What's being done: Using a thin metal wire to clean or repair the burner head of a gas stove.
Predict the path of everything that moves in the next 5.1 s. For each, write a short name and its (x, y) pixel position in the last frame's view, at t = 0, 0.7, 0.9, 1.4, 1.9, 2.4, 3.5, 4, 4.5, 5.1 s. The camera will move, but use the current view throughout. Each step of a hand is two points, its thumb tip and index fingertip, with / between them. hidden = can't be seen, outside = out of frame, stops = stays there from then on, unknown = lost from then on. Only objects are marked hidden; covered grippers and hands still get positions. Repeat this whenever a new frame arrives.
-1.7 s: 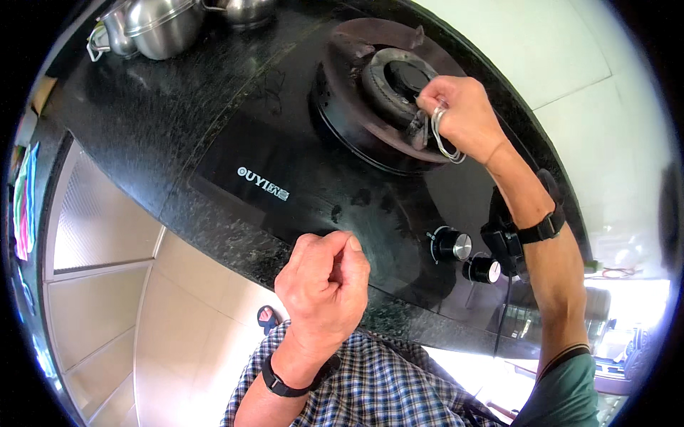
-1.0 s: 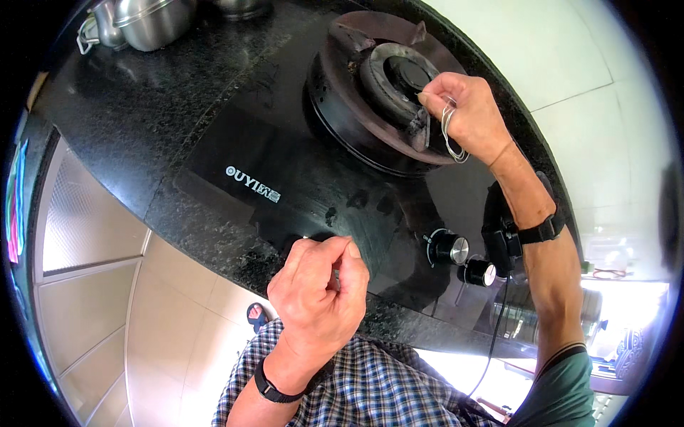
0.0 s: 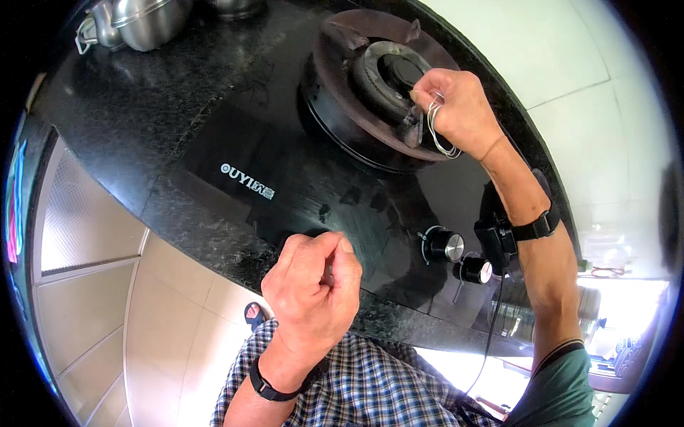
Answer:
coiled thin metal wire: (435, 128) (437, 131) (442, 133) (433, 128) (432, 125) (460, 129) (512, 196) (488, 278) (482, 255) (466, 130)
left hand: (339, 241)/(341, 241) (341, 245)/(339, 239) (343, 245)/(342, 239) (339, 241)/(341, 239) (337, 239)/(339, 239) (335, 240)/(339, 240) (324, 241)/(326, 245) (423, 238)/(429, 233) (409, 191)/(427, 201) (272, 225)/(273, 220)
right hand: (425, 100)/(423, 99) (431, 105)/(426, 104) (434, 105)/(428, 103) (428, 103)/(422, 102) (422, 96)/(414, 93) (424, 97)/(424, 103) (470, 161)/(458, 146) (449, 255)/(452, 245) (448, 218)/(454, 198) (427, 95)/(422, 96)

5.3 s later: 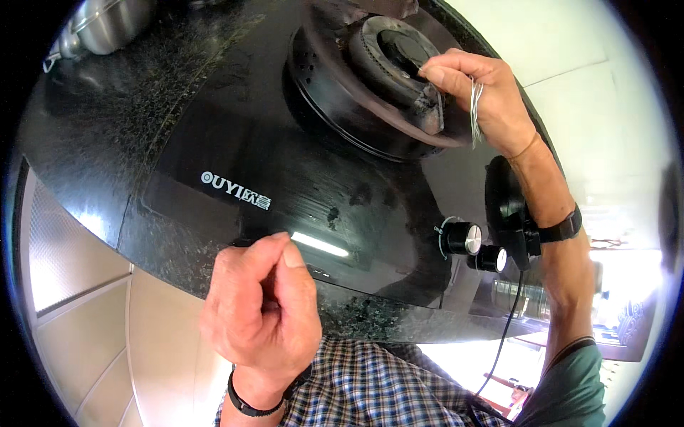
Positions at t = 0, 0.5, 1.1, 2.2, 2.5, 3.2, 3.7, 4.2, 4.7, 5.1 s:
coiled thin metal wire: (474, 110) (472, 116) (470, 111) (472, 104) (470, 101) (457, 100) (461, 81) (462, 94) (495, 88) (487, 110)
left hand: (282, 250)/(279, 240) (290, 257)/(286, 240) (293, 256)/(286, 238) (297, 250)/(294, 240) (298, 249)/(295, 240) (303, 254)/(295, 240) (305, 252)/(296, 238) (310, 252)/(302, 239) (295, 248)/(291, 236) (292, 248)/(289, 236)
right hand: (431, 74)/(425, 75) (431, 77)/(424, 78) (430, 70)/(424, 69) (429, 72)/(432, 79) (429, 74)/(434, 82) (419, 72)/(422, 81) (415, 66)/(419, 74) (421, 73)/(426, 79) (445, 49)/(442, 55) (439, 75)/(435, 77)

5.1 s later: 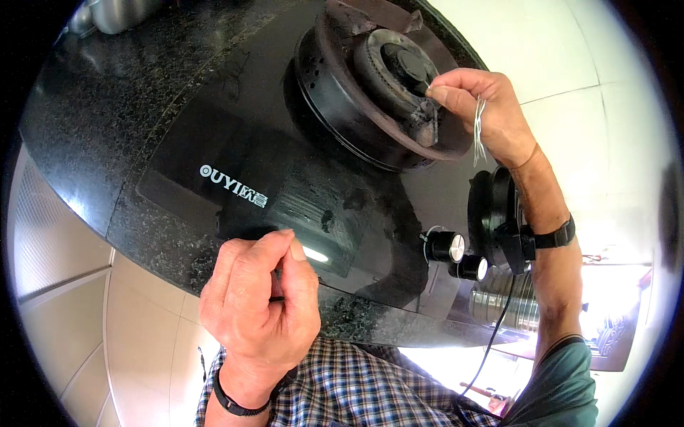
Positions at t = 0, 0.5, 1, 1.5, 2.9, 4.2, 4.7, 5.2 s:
coiled thin metal wire: (479, 128) (463, 133) (456, 130) (460, 120) (445, 110) (461, 113) (440, 109) (436, 104)
left hand: (287, 248)/(286, 235) (283, 245)/(285, 235) (287, 246)/(286, 237) (288, 248)/(287, 235) (303, 251)/(295, 239) (300, 254)/(295, 237) (300, 254)/(294, 239) (293, 247)/(292, 234)
right hand: (437, 91)/(432, 93) (429, 96)/(424, 97) (424, 90)/(419, 91) (420, 86)/(419, 87) (419, 82)/(421, 91) (417, 80)/(416, 90) (417, 78)/(417, 89) (409, 76)/(414, 84)

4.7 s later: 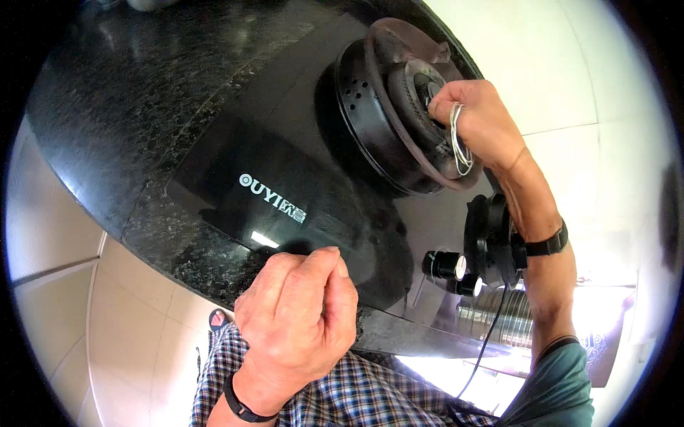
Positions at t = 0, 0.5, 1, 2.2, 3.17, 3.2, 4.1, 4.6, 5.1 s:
coiled thin metal wire: (457, 139) (454, 133) (480, 136) (437, 377) outside outside (196, 426) stops
black and silver stove knob: (449, 266) (449, 266) (449, 266) (449, 266) (430, 255) (426, 253) (423, 248) stops
left hand: (329, 268)/(329, 255) (324, 261)/(329, 250) (325, 265)/(325, 252) (433, 393)/(427, 377) outside outside outside stops
right hand: (440, 108)/(438, 117) (434, 105)/(436, 112) (443, 103)/(444, 113) (440, 355)/(452, 353) (425, 259)/(428, 253) (422, 256)/(425, 251) (423, 259)/(426, 241) stops

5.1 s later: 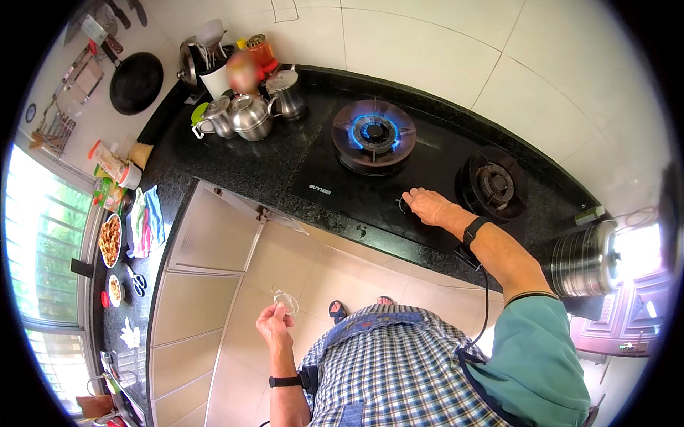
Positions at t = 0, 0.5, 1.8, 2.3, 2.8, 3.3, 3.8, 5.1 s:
right hand: (418, 210)/(411, 199) (418, 210)/(411, 199) (405, 210)/(411, 198) (406, 210)/(409, 200) (402, 206)/(410, 199) (398, 201)/(407, 205) (405, 210)/(408, 195) (407, 207)/(416, 202)

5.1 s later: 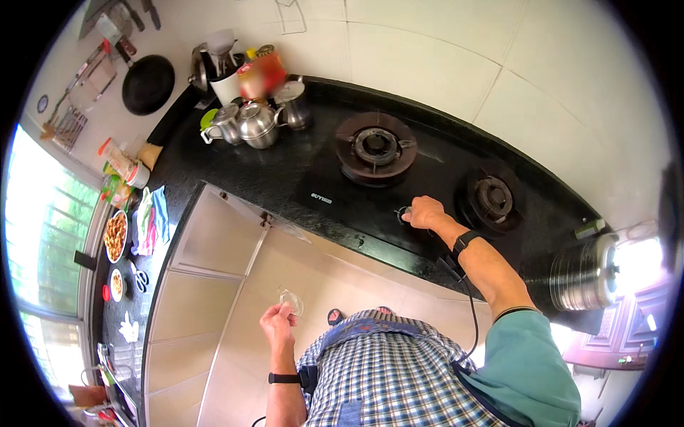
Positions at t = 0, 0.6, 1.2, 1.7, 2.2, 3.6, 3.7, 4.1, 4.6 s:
coiled thin metal wire: (291, 302) (270, 304) (211, 307) (188, 231) hidden (207, 213) stops
left hand: (286, 303)/(287, 306) (265, 306)/(269, 309) (207, 307)/(210, 309) (187, 241)/(188, 241) (199, 215)/(199, 213) (199, 211)/(203, 208) stops
right hand: (407, 218)/(415, 213) (409, 202)/(426, 224) (411, 203)/(417, 225) (295, 259)/(297, 254) (281, 218)/(287, 216) (287, 231)/(293, 228) (287, 231)/(293, 227) (288, 228)/(294, 224) (271, 259)/(275, 254)

